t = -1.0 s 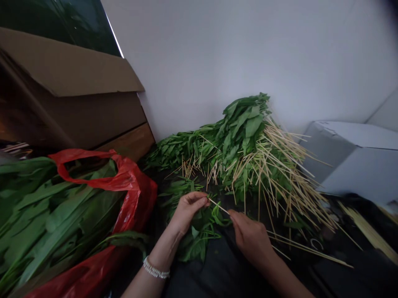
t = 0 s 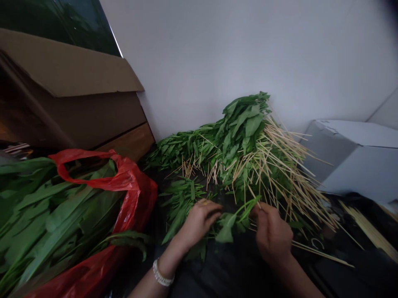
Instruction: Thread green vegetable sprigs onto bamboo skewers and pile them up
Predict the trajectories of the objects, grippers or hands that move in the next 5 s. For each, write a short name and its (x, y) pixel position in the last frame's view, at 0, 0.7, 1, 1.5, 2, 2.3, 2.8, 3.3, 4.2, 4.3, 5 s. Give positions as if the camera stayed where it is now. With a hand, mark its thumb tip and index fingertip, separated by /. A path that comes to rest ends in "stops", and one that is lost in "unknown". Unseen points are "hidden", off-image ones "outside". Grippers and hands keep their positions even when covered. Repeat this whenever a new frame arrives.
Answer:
bamboo skewer with green sprigs: (252, 203) (234, 204) (224, 207) (222, 206) (222, 206) (222, 207) (247, 195) (264, 191) (223, 205) stops
green vegetable sprig: (230, 222) (210, 210) hidden hidden hidden hidden hidden hidden hidden hidden hidden
green vegetable sprig: (178, 220) (192, 216) (196, 211) (198, 213) (198, 213) (201, 216) (218, 197) (226, 195) hidden hidden hidden
left hand: (222, 214)/(226, 209) (206, 196)/(205, 191) (205, 193)/(203, 191) (208, 197)/(207, 194) (208, 197)/(207, 195) (213, 202)/(212, 201) (198, 189)/(202, 191) (195, 212)/(205, 208) (206, 197)/(207, 193) stops
right hand: (262, 212)/(254, 205) (245, 216)/(236, 210) (237, 217)/(228, 212) (237, 217)/(228, 212) (237, 218)/(228, 212) (238, 219)/(228, 213) (257, 208)/(249, 202) (269, 204)/(263, 198) (238, 217)/(228, 211) stops

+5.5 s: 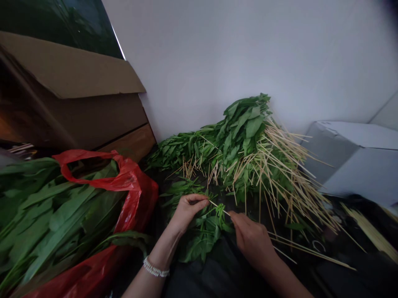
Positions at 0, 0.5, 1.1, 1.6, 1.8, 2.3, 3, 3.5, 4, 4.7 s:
bamboo skewer with green sprigs: (221, 209) (219, 211) (268, 199) (263, 199) (249, 200) (223, 206) (222, 207) (221, 208) (220, 209) (213, 226)
green vegetable sprig: (198, 219) (200, 222) (232, 232) hidden hidden hidden hidden hidden hidden hidden
green vegetable sprig: hidden hidden hidden (173, 228) (196, 225) (197, 217) (198, 219) (200, 219) (200, 221) hidden
left hand: (210, 201)/(208, 199) (214, 206)/(212, 206) (207, 201)/(209, 202) (209, 211)/(209, 210) (206, 200)/(207, 202) (207, 196)/(208, 192) (209, 198)/(210, 195) (211, 200)/(212, 199) (213, 202)/(211, 202) (214, 210)/(212, 212)
right hand: (237, 220)/(227, 214) (235, 222)/(226, 215) (274, 210)/(266, 207) (267, 212)/(260, 206) (256, 214)/(248, 208) (238, 218)/(230, 212) (238, 219)/(229, 213) (237, 220)/(229, 214) (236, 221)/(227, 215) (229, 233)/(224, 236)

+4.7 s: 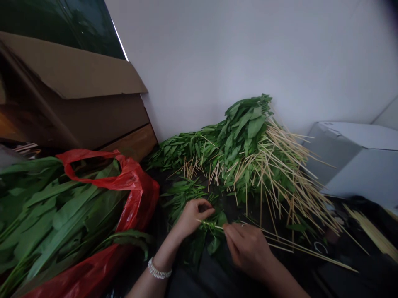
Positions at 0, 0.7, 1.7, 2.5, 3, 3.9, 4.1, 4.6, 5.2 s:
bamboo skewer with green sprigs: (215, 226) (212, 232) (220, 229) (222, 206) (222, 206) (222, 207) (221, 208) (220, 209) (249, 221)
green vegetable sprig: hidden (197, 242) (191, 207) (201, 217) (201, 216) (200, 218) (200, 219) (198, 224) hidden
left hand: (215, 210)/(213, 212) (207, 214)/(215, 216) (186, 186)/(185, 187) (211, 199)/(211, 196) (211, 199)/(211, 196) (212, 200)/(211, 198) (213, 202)/(213, 199) (212, 202)/(210, 201) (197, 189)/(200, 188)
right hand: (230, 233)/(225, 236) (227, 237)/(222, 239) (237, 236)/(230, 234) (238, 219)/(230, 210) (238, 219)/(230, 211) (238, 219)/(230, 211) (237, 220)/(229, 212) (235, 221)/(227, 214) (256, 226)/(249, 231)

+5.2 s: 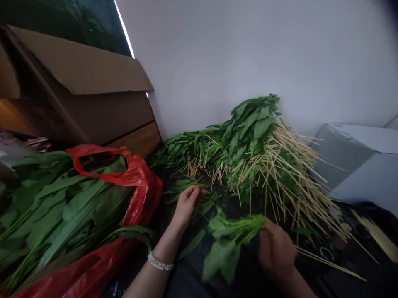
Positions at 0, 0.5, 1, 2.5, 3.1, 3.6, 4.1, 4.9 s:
bamboo skewer with green sprigs: (254, 222) (265, 218) (236, 208) (223, 207) (224, 207) (223, 207) stops
green vegetable sprig: (202, 209) (200, 211) (196, 213) (196, 223) (196, 223) (196, 222) (195, 224) (197, 225)
left hand: (201, 187)/(203, 187) (188, 219)/(201, 221) (208, 196)/(211, 192) (214, 201)/(212, 199) unknown
right hand: (261, 228)/(253, 232) (260, 220)/(255, 225) (250, 222)/(242, 217) (241, 222)/(232, 213) (242, 221)/(232, 213) (241, 222)/(232, 213) (240, 223)/(230, 214) (240, 223)/(229, 215)

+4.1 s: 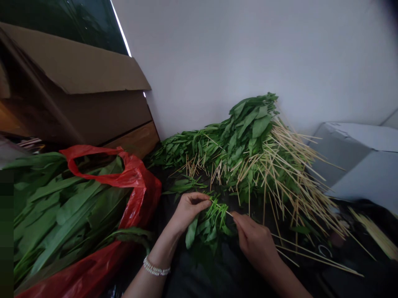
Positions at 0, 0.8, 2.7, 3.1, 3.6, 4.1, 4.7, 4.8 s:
bamboo skewer with green sprigs: (221, 209) (221, 210) (238, 115) (276, 98) (275, 108) (279, 103) stops
bamboo skewer: hidden hidden (276, 239) (276, 239) (276, 239) (276, 239) (276, 239) (251, 223)
green vegetable sprig: (194, 225) (196, 226) (204, 143) hidden hidden hidden hidden hidden
right hand: (239, 223)/(229, 214) (240, 223)/(228, 215) (268, 149)/(260, 140) (292, 111)/(289, 105) (290, 119)/(284, 115) (280, 187)/(267, 177) (267, 228)/(254, 226) (264, 225)/(252, 224)

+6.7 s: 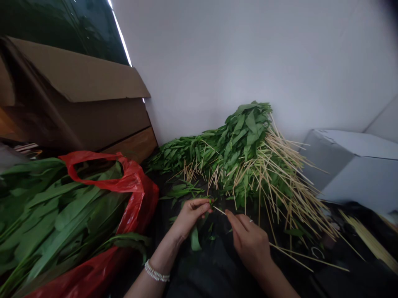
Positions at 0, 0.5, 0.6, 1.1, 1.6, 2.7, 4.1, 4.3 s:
bamboo skewer: (225, 214) (225, 215) (225, 214) (225, 214) (225, 215) (224, 223) (227, 216) (227, 215)
green vegetable sprig: (197, 227) (198, 227) (198, 227) (198, 227) (197, 226) (208, 232) (209, 227) (209, 228)
left hand: (212, 205)/(214, 201) (214, 207)/(216, 206) (215, 208)/(217, 207) (215, 208)/(217, 208) (214, 208)/(213, 205) (205, 201)/(206, 199) (210, 202)/(209, 204) (210, 202)/(211, 202)
right hand: (235, 222)/(226, 212) (235, 223)/(226, 212) (235, 223)/(226, 212) (235, 223)/(226, 213) (233, 224)/(225, 214) (230, 227)/(223, 226) (232, 223)/(226, 218) (232, 223)/(226, 217)

